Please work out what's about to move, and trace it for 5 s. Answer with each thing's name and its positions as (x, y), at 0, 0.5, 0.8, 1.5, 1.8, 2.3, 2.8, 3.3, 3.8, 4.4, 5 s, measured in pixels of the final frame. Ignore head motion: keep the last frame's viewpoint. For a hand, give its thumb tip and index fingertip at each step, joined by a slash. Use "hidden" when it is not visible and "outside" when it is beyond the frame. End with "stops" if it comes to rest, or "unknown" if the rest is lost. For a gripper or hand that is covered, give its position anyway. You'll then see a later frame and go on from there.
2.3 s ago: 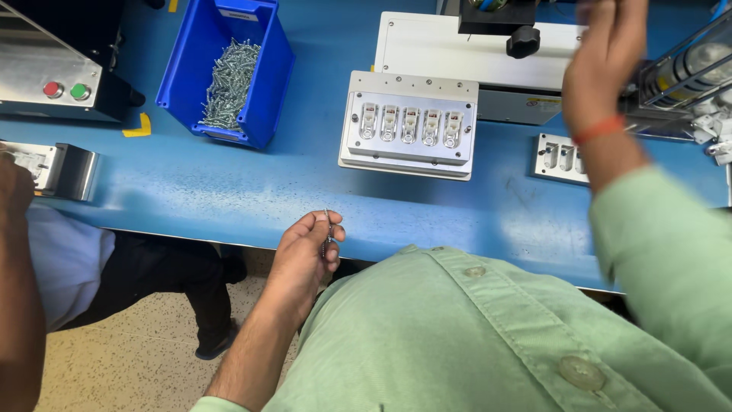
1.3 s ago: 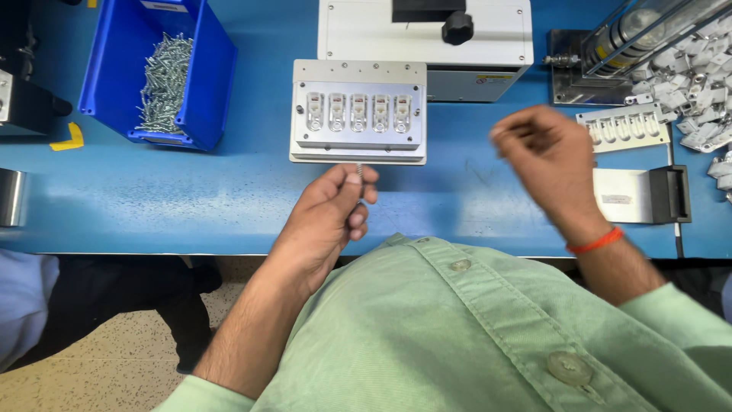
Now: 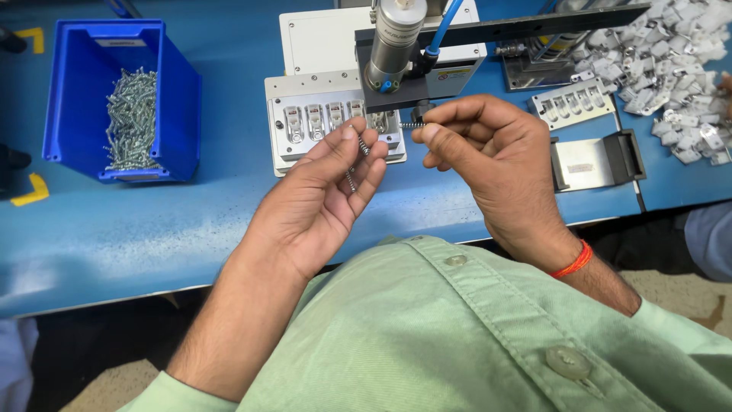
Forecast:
bunch of small metal springs: (357, 160) (366, 160) (366, 162) (351, 173) (333, 198) (329, 204) (329, 206) (346, 175) (352, 200) (342, 191) (356, 197)
small metal coil spring: (412, 125) (382, 145) (383, 149) (448, 84) hidden hidden hidden hidden hidden hidden hidden
left hand: (349, 137)/(363, 126) (361, 141)/(377, 139) (366, 145)/(379, 143) (355, 152)/(367, 145) (334, 161)/(342, 153) (328, 163)/(341, 156) (340, 164)/(350, 157) (360, 167)/(373, 161) (370, 159)/(388, 156) (348, 158)/(361, 154) (366, 143)/(382, 146)
right hand: (433, 130)/(428, 119) (400, 153)/(401, 139) (396, 158)/(396, 144) (460, 94)/(462, 85) (414, 134)/(417, 128) (414, 125)/(413, 119) (412, 102)/(413, 95) (418, 110)/(419, 89) (410, 153)/(405, 138) (412, 107)/(409, 96) (388, 167)/(387, 141)

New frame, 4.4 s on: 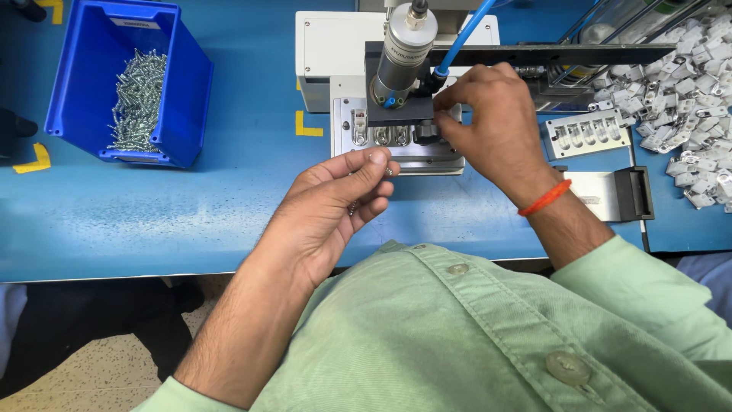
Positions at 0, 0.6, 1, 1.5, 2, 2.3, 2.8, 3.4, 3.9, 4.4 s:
bunch of small metal springs: (368, 192) (382, 199) (385, 184) (380, 182) (390, 173) (408, 169) (410, 174) (321, 203) (284, 168) (293, 150)
left hand: (379, 161)/(390, 158) (399, 148)/(412, 152) (390, 141)/(418, 149) (375, 179)/(395, 179) (385, 167)/(409, 175) (398, 158)/(412, 182) (396, 153)/(416, 181) (327, 212)/(342, 172) (291, 170)/(278, 116) (296, 156)/(276, 109)
right hand: (441, 116)/(439, 105) (418, 174)/(421, 148) (476, 108)/(481, 97) (445, 113)/(444, 105) (451, 113)/(453, 97) (421, 178)/(418, 153) (428, 181)/(428, 163) (370, 107)/(373, 102) (342, 116)/(345, 109) (345, 112)/(348, 103)

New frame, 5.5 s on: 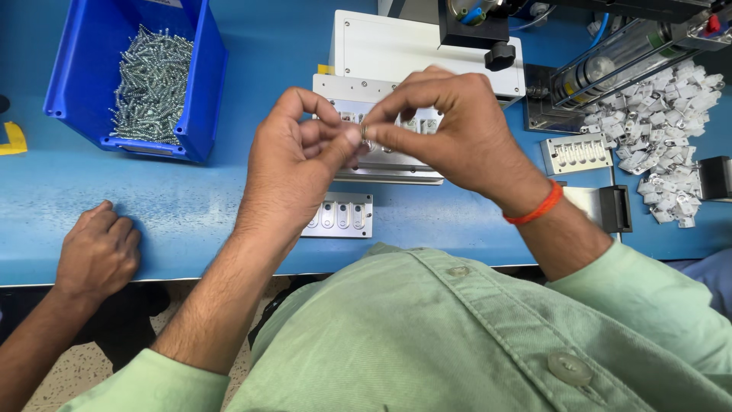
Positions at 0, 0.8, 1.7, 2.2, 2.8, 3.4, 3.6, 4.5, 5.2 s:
metal five-slot fixture plate with white parts: (385, 133) (369, 133) (137, 82) (112, 91) hidden hidden hidden hidden hidden
empty metal five-slot fixture plate: (320, 215) (320, 215) (320, 215) (312, 220) (514, 167) stops
bunch of small metal springs: hidden hidden hidden hidden hidden hidden hidden (134, 72) (75, 65)
left hand: (351, 131)/(334, 119) (249, 230)/(248, 223) (196, 411)/(202, 404) (195, 355)/(203, 350) (255, 298)/(254, 319) (145, 75)/(132, 48) (158, 92)/(150, 59) (123, 50)/(136, 46) (63, 47)/(57, 26)
right hand: (373, 136)/(372, 124) (363, 174)/(356, 97) (133, 114)/(146, 62) (308, 250)/(275, 224) (511, 190)/(488, 168) (421, 253)/(436, 206) (421, 249)/(435, 204) (423, 251)/(435, 205) (511, 237)/(517, 189)

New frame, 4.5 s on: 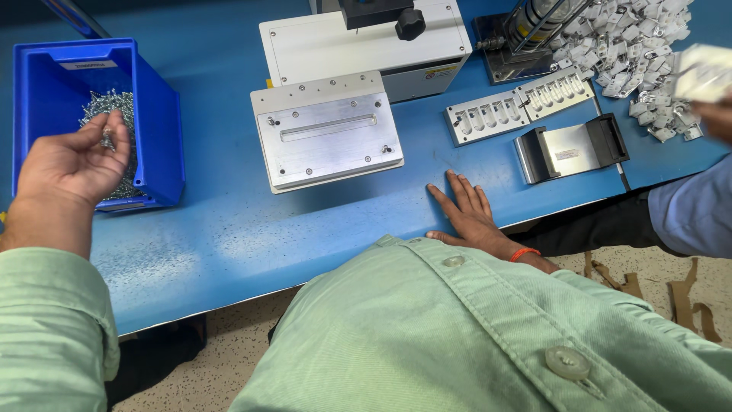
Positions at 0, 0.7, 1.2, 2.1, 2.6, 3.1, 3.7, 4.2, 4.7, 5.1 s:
empty metal five-slot fixture plate: (487, 117) (487, 117) (487, 117) (487, 117) (487, 117) (487, 117) (526, 124) (611, 144) stops
metal five-slot fixture plate with white parts: (707, 74) (707, 74) (587, 160) (333, 180) (346, 169) stops
bunch of small metal springs: (108, 140) (51, 149) (116, 176) (271, 239) (296, 281) (287, 277) (309, 252) (333, 202) (375, 174) (356, 167)
left hand: (91, 123)/(103, 115) (35, 136)/(25, 118) (208, 244)/(214, 238) (285, 209)/(291, 247) (287, 253)/(297, 246) (272, 255)/(285, 239) (291, 226)/(311, 217) (315, 175)/(336, 168) (365, 148)/(382, 126) (343, 134)/(381, 120)
right hand: (429, 237)/(430, 189) (510, 203)/(505, 152) (581, 191)/(571, 134) (347, 199)/(313, 117) outside unknown

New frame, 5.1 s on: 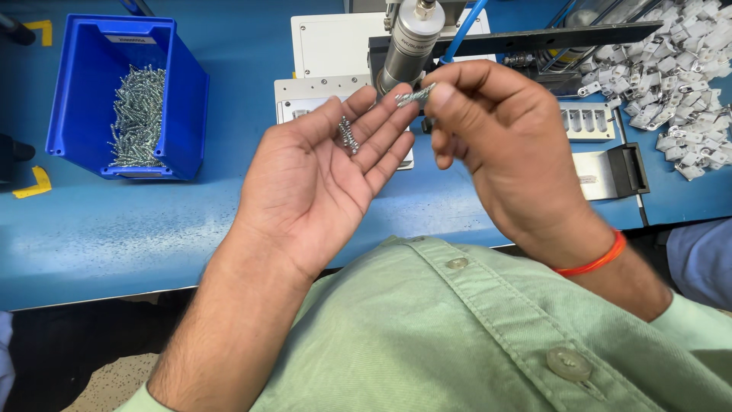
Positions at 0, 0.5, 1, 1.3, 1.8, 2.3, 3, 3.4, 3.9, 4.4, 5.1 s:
bunch of small metal springs: (347, 134) (408, 112) (350, 153) (344, 153) (382, 129) (410, 140) (435, 128) (383, 78) (400, 106) (376, 128) (351, 132)
left hand: (336, 99)/(374, 92) (390, 109)/(395, 136) (346, 109)/(378, 120) (345, 119)/(375, 106) (391, 133)/(389, 121) (399, 147)/(404, 148) (411, 118)/(435, 156) (365, 86)/(392, 101) (396, 117)/(409, 127) (358, 118)/(377, 112) (172, 79)/(172, 78)
right hand: (442, 94)/(426, 86) (442, 96)/(412, 104) (462, 87)/(434, 86) (415, 111)/(402, 110) (395, 121)/(384, 111) (433, 114)/(411, 127) (494, 47)/(462, 66) (462, 82)/(439, 93) (412, 108)/(399, 94) (390, 124)/(393, 101) (471, 44)/(463, 51)

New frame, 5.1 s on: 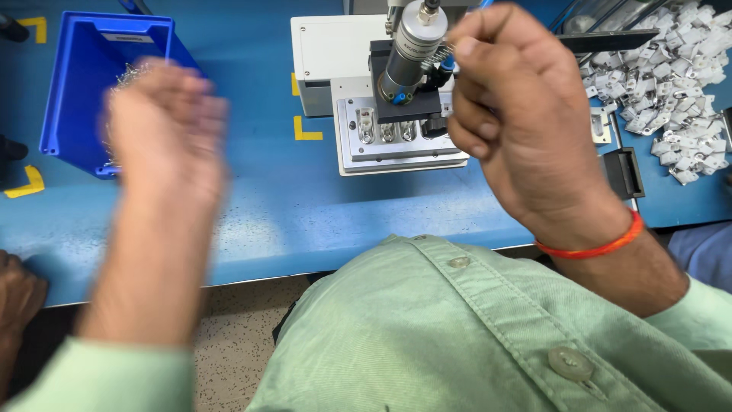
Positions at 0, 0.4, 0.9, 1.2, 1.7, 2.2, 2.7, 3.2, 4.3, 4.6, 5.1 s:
bunch of small metal springs: (347, 134) (336, 135) (301, 220) (326, 193) (389, 144) (397, 142) (393, 168) (373, 166) (318, 166) (317, 173) hidden
left hand: (165, 78)/(165, 77) (336, 83)/(365, 71) (302, 199)/(310, 198) (329, 191)/(344, 179) (401, 148)/(402, 130) (406, 141)/(412, 134) (407, 170)/(419, 167) (395, 163)/(404, 159) (333, 162)/(339, 153) (334, 167)/(343, 161) (336, 147)/(354, 143)
right hand: (466, 47)/(458, 54) (351, 96)/(349, 86) (477, 92)/(479, 87) (472, 105)/(474, 101) (420, 142)/(422, 130) (426, 137)/(416, 127) (417, 165)/(406, 145) (397, 158)/(394, 142) (380, 110)/(384, 106) (364, 121)/(366, 103) (362, 135)/(360, 123)

